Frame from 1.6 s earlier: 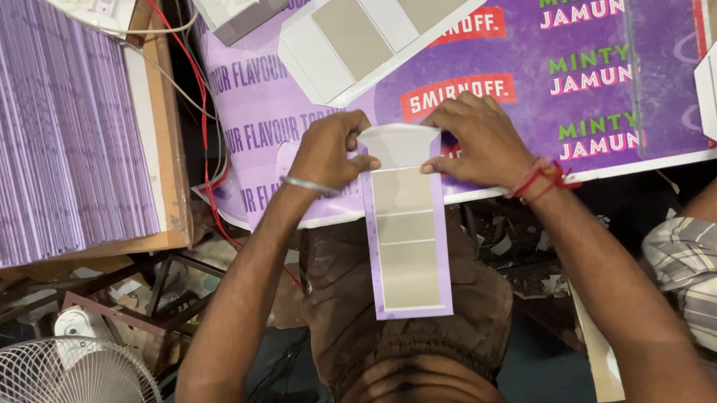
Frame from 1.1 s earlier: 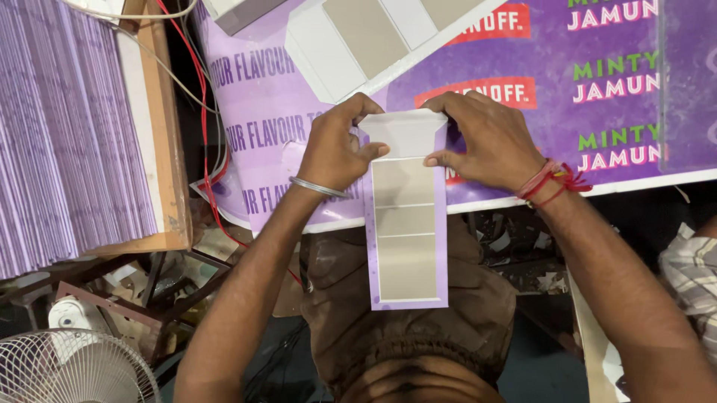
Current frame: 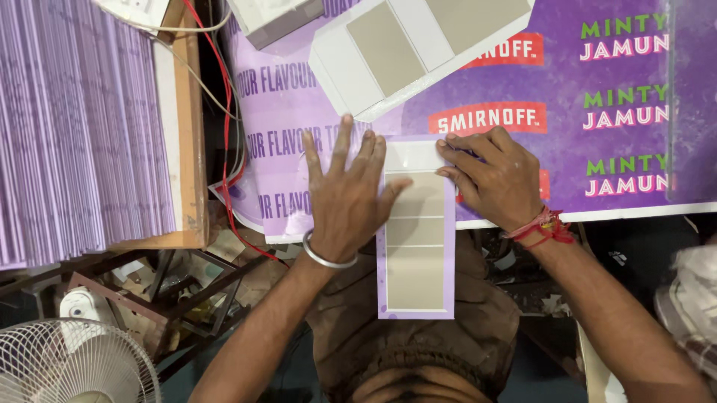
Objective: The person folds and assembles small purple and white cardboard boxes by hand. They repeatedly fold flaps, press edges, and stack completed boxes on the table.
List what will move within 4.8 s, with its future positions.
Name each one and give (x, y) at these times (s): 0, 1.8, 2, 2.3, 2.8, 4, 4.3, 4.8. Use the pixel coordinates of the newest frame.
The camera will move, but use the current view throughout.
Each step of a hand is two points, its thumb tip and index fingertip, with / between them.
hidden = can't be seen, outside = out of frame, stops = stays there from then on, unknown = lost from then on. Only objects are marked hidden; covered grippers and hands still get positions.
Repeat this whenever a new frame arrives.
purple-edged box panel with two grey boards: (420, 31) (420, 31) (420, 31) (426, 140) (448, 231) (443, 187) (441, 184) (436, 188)
left hand: (413, 179)/(380, 132) (397, 186)/(381, 164) (396, 189)/(380, 168) (361, 188)/(341, 175) (398, 237)/(386, 178) (437, 203)/(405, 143) (443, 216)/(394, 137) (424, 215)/(373, 151)

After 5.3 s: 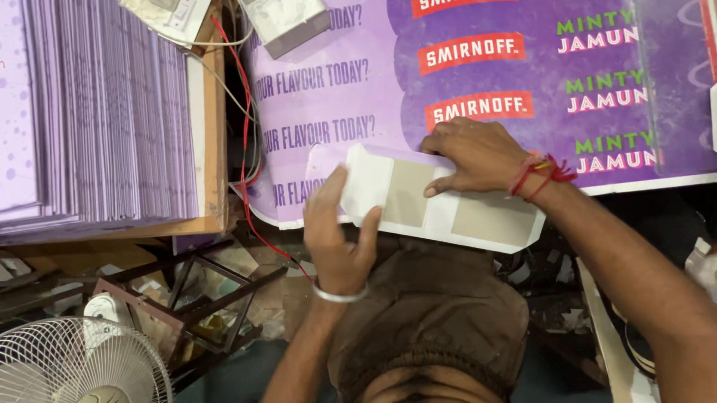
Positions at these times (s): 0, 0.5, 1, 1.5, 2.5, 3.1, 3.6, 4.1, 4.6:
purple-edged box panel with two grey boards: (441, 201) (445, 170) (407, 179) (397, 178) (403, 184) (401, 178) (406, 177) (399, 204) (405, 204)
left hand: (381, 209)/(341, 171) (381, 218)/(373, 205) (366, 172)/(361, 159) (446, 201)/(400, 149) (380, 202)/(358, 167) (352, 164)/(309, 115) (358, 155)/(323, 103) (368, 165)/(305, 133) (372, 162)/(355, 138)
right hand: (431, 194)/(433, 152) (495, 153)/(513, 113) (436, 176)/(430, 141) (442, 172)/(427, 159) (434, 189)/(445, 180) (384, 124)/(385, 102) (389, 124)/(390, 99) (398, 151)/(407, 116) (397, 153)/(414, 95)

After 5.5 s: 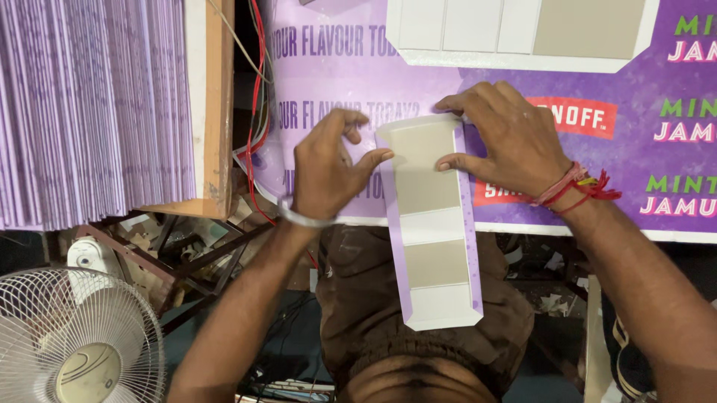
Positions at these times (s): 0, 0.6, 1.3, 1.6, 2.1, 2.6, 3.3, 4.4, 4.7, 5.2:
purple-edged box panel with two grey boards: (430, 222) (430, 217) (429, 224) (431, 222) (429, 224) (430, 224) (441, 247) (410, 245) stops
left hand: (396, 153)/(368, 116) (388, 162)/(370, 133) (371, 137)/(356, 113) (376, 126)/(368, 106) (384, 124)/(399, 105) (375, 151)/(401, 108) (395, 235)/(354, 194) (462, 237)/(493, 209) (351, 210)/(319, 187) (322, 170)/(309, 159)
right hand: (439, 173)/(445, 109) (437, 172)/(444, 106) (437, 175)/(445, 110) (436, 173)/(445, 106) (433, 175)/(444, 108) (436, 170)/(448, 128) (441, 169)/(456, 158) (440, 335)/(435, 331) (394, 195)/(388, 164) (400, 190)/(402, 151)

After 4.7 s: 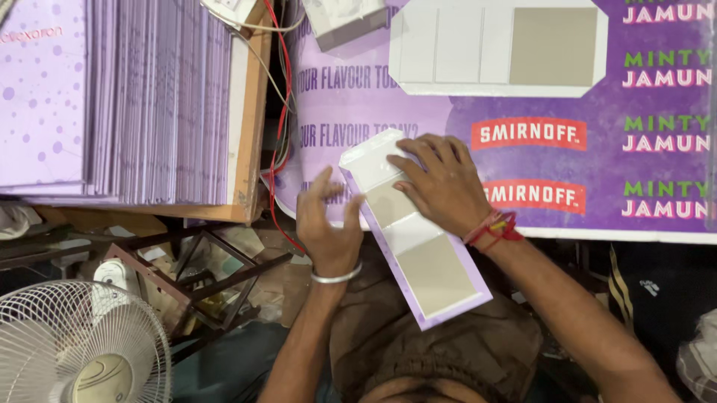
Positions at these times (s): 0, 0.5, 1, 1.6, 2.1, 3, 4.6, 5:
purple-edged box panel with two grey boards: (414, 229) (417, 231) (411, 220) (411, 218) (413, 236) (451, 247) hidden hidden
left hand: (363, 198)/(338, 174) (339, 165)/(330, 154) (356, 178)/(324, 134) (382, 187)/(332, 148) (406, 214)/(358, 161) (421, 187)/(417, 167) (427, 189)/(416, 162) (433, 187)/(419, 160)
right hand: (400, 186)/(396, 158) (405, 184)/(408, 150) (397, 186)/(414, 107) (407, 200)/(432, 131) (413, 215)/(449, 162) (451, 189)/(458, 165) unknown

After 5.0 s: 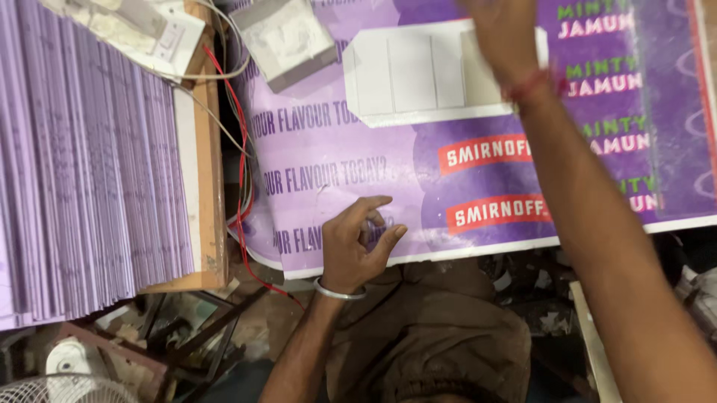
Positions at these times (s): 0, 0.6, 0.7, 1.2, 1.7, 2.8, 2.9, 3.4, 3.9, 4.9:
purple-edged white box panel with one grey board: (446, 71) (469, 268) (463, 279) (452, 247) (431, 240) (448, 257) (444, 251) (487, 258) (427, 243) (426, 249)
left hand: (405, 227)/(387, 200) (384, 234)/(360, 206) (403, 267)/(378, 227) (386, 230)/(374, 207) (404, 235)/(379, 204) (404, 315)/(386, 299) (421, 320)/(400, 299) (413, 297)/(402, 283) (376, 220)/(376, 200) (421, 306)/(408, 286)
right hand: (430, 60)/outside (486, 294)/(461, 269) (484, 307)/(458, 276) (465, 244)/(461, 181) (463, 214)/(454, 194) (466, 227)/(473, 202) (470, 226)/(476, 203) (510, 283)/(535, 223) (445, 241)/(431, 190) (434, 255)/(443, 197)

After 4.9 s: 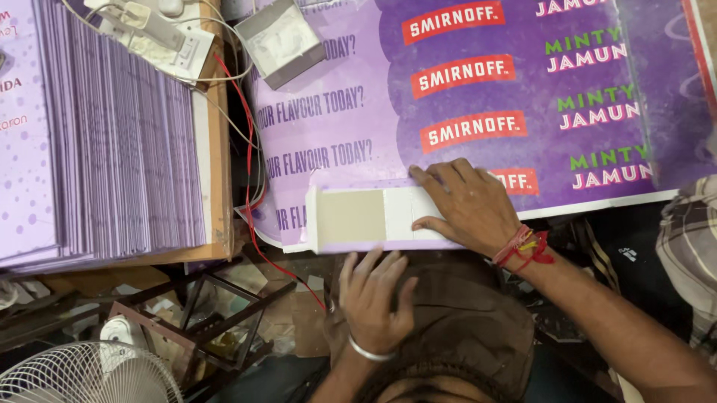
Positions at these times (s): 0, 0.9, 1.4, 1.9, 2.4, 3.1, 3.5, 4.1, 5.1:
purple-edged white box panel with one grey board: (403, 216) (396, 236) (392, 256) (394, 262) (393, 261) (381, 252) (379, 251) (393, 261) (388, 260)
white box blank with three grey boards: outside outside (426, 69) (524, 18) (501, 14) (467, 30) stops
left hand: (404, 271)/(388, 251) (358, 195)/(319, 150) (345, 214)/(318, 191) (348, 217)/(329, 197) (352, 214)/(334, 196) (351, 206)/(305, 157) (362, 212)/(306, 182) (355, 211)/(342, 185) (369, 277)/(344, 253)
right hand: (417, 226)/(420, 171) (396, 189)/(393, 166) (405, 172)/(395, 145) (430, 93)/(447, 50) (417, 84)/(426, 42) (384, 182)/(398, 164) (384, 187)/(394, 167) (386, 202)/(386, 172) (408, 198)/(414, 180)

